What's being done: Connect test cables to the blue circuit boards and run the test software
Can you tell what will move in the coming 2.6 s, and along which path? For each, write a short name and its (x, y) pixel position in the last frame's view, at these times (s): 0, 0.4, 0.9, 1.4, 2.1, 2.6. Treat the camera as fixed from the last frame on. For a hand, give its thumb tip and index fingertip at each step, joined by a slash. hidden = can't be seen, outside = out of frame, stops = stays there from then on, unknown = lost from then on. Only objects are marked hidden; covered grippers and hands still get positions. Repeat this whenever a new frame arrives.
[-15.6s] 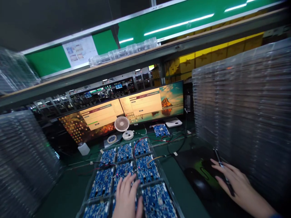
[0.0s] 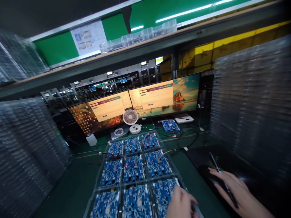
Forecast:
black pen: (223, 180) (224, 180) (223, 178) (225, 179) (226, 180) (230, 181)
red and black test cable: (146, 139) (145, 140) (143, 138) (144, 136) (155, 141) (155, 141)
left hand: (186, 206)/(188, 194) (145, 155)/(148, 152) (143, 151)/(143, 145) (144, 151)/(142, 140) (154, 159)/(158, 156) (158, 159)/(161, 156)
right hand: (215, 184)/(208, 172) (217, 186)/(209, 172) (219, 186)/(211, 172) (221, 186)/(212, 172) stops

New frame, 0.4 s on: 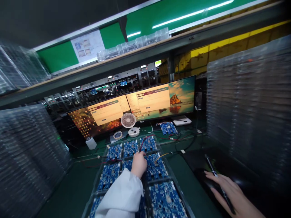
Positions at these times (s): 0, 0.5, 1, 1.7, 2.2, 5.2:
red and black test cable: (142, 143) (140, 141) (140, 140) (160, 202) stops
yellow multi-wire test cable: (160, 157) (160, 157) (160, 157) (160, 156) (161, 155) (169, 170)
left hand: (142, 159)/(146, 155) (141, 154)/(141, 148) (141, 154)/(140, 143) (151, 163)/(155, 160) (154, 162)/(157, 160) (146, 185)/(146, 174)

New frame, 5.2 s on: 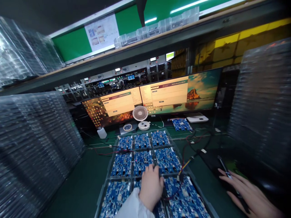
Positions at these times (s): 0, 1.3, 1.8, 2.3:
dark test cable with red wires: (123, 150) (129, 153) stops
left hand: (161, 177)/(160, 167) (144, 160)/(145, 161) stops

